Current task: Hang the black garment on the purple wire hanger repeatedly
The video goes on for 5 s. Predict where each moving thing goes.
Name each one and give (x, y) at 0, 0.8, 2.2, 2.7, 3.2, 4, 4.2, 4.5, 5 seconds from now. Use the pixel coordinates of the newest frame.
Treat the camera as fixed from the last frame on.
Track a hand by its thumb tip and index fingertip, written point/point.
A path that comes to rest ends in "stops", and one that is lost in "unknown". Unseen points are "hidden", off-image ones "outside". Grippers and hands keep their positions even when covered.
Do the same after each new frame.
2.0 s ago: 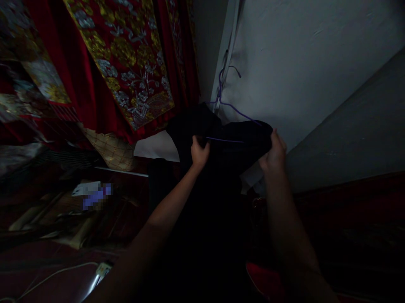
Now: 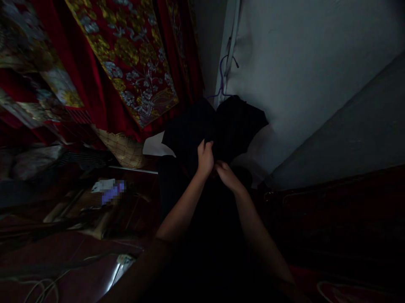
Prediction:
black garment: (209, 185) (210, 190) (204, 178) (206, 179) (210, 184) (215, 188) (216, 192) (204, 187) (207, 197)
left hand: (210, 141)/(212, 144) (213, 166)/(215, 163) (156, 120)/(160, 122) (173, 124)/(175, 126) (190, 137)/(193, 138) (222, 149)/(223, 145) unknown
right hand: (210, 163)/(212, 169) (216, 149)/(211, 155) (206, 159)/(206, 168) (212, 162)/(213, 170) (212, 156)/(208, 160) (228, 138)/(228, 136) (239, 139)/(236, 134) (232, 126)/(228, 122) (238, 132)/(236, 136)

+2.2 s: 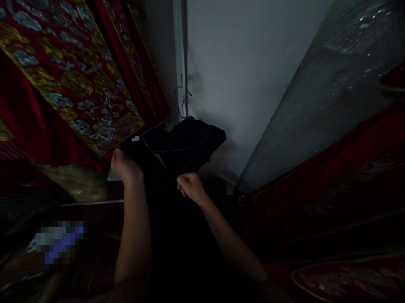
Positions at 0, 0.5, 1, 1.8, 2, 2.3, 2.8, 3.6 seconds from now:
black garment: (177, 198) (180, 197) (185, 202) (188, 206) (190, 210) (179, 207) (183, 217) (185, 208)
left hand: (120, 145)/(124, 146) (140, 146)/(143, 147) (161, 157)/(163, 157) (190, 166)/(192, 161) unknown
right hand: (178, 177)/(179, 187) (183, 179)/(185, 187) (183, 173)/(179, 178) (194, 154)/(194, 152) (204, 154)/(200, 150) (197, 143)/(193, 139) (202, 147)/(202, 151) (211, 146)/(214, 152)

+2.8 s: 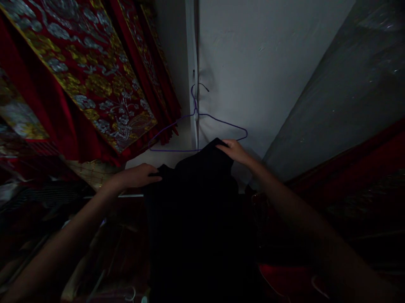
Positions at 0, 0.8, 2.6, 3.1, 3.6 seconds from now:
black garment: (196, 215) (198, 206) (200, 182) (192, 196) (196, 180)
purple wire hanger: (197, 118) (197, 118) (181, 108) (180, 147) (213, 106)
left hand: (161, 176)/(154, 173) (157, 153)/(163, 139) (175, 118)/(170, 122) (190, 119)/(206, 134) (160, 142)/(176, 144)
right hand: (215, 145)/(215, 149) (225, 144)/(227, 151) (274, 97)/(235, 113) (199, 162)/(199, 132) (228, 141)/(237, 115)

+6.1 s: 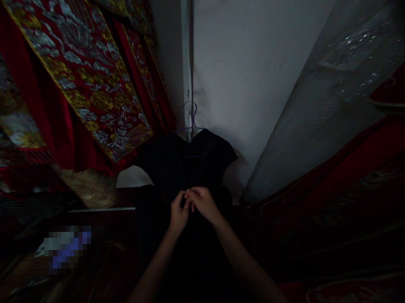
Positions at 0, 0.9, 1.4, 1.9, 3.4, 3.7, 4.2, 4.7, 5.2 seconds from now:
black garment: (189, 210) (189, 204) (186, 202) (185, 206) (189, 216) (195, 222) (191, 221) (191, 223) (193, 217)
purple wire hanger: (193, 129) (193, 129) (193, 129) (193, 129) (193, 129) (193, 129) (193, 129) (193, 129) (204, 124)
left hand: (191, 198)/(192, 198) (188, 162)/(188, 152) (177, 137)/(179, 138) (154, 166)/(154, 170) (168, 196)/(162, 200) (163, 193)/(157, 202) (162, 171)/(151, 177) (166, 170)/(168, 155) (178, 144)/(180, 142)
right hand: (186, 190)/(185, 198) (198, 146)/(196, 156) (189, 156)/(190, 165) (180, 179)/(182, 187) (191, 153)/(192, 152) (200, 159)/(207, 164) (206, 162)/(206, 164) (208, 164)/(207, 166) (212, 166)/(206, 152)

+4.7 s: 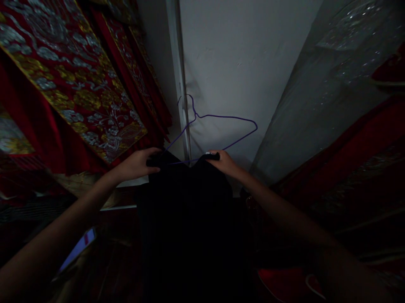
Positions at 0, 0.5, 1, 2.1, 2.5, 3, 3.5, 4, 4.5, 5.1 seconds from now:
black garment: (190, 219) (192, 213) (200, 210) (196, 196) (196, 185) (182, 201) (178, 190) (191, 179) (196, 189) (195, 198)
purple wire hanger: (197, 120) (193, 118) (186, 123) (186, 122) (197, 104) (175, 144) (144, 121) (180, 96) (180, 113) (180, 113)
left hand: (162, 167)/(164, 153) (172, 141)/(175, 139) (161, 136)/(165, 136) (153, 133)/(159, 132) (164, 111)/(165, 109) (185, 154)/(190, 149) (142, 121)/(139, 121) (181, 155)/(185, 147) (193, 173)/(191, 173) (195, 179)/(190, 172)
right hand: (204, 159)/(204, 160) (209, 161)/(201, 146) (231, 158)/(246, 125) (236, 126)/(225, 136) (235, 124)/(231, 131) (196, 191)/(185, 176) (209, 129)/(208, 136) (237, 110)/(234, 113) (247, 155)/(248, 152) (192, 176)/(195, 178)

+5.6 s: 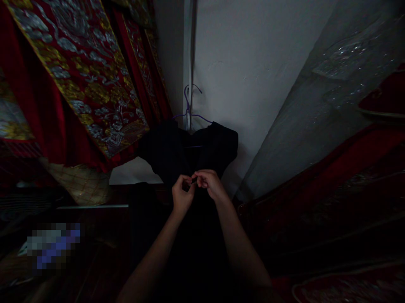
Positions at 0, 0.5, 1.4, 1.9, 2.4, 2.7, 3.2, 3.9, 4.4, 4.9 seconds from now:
black garment: (193, 200) (190, 197) (187, 191) (183, 190) (183, 197) (185, 200) (193, 219) (173, 205) (189, 206) (195, 193)
left hand: (194, 183)/(192, 181) (198, 187)/(196, 187) (191, 126)/(192, 128) (173, 107)/(173, 114) (136, 155)/(139, 159) (163, 164)/(162, 167) (196, 166)/(198, 169) (165, 168)/(163, 173) (156, 157)/(154, 159) (160, 133)/(167, 126)
right hand: (196, 172)/(194, 177) (197, 127)/(195, 132) (196, 133)/(196, 141) (192, 151)/(193, 157) (183, 173)/(184, 181) (187, 174)/(188, 181) (202, 164)/(193, 165) (198, 135)/(195, 135) (209, 147)/(210, 149) (225, 135)/(232, 118)

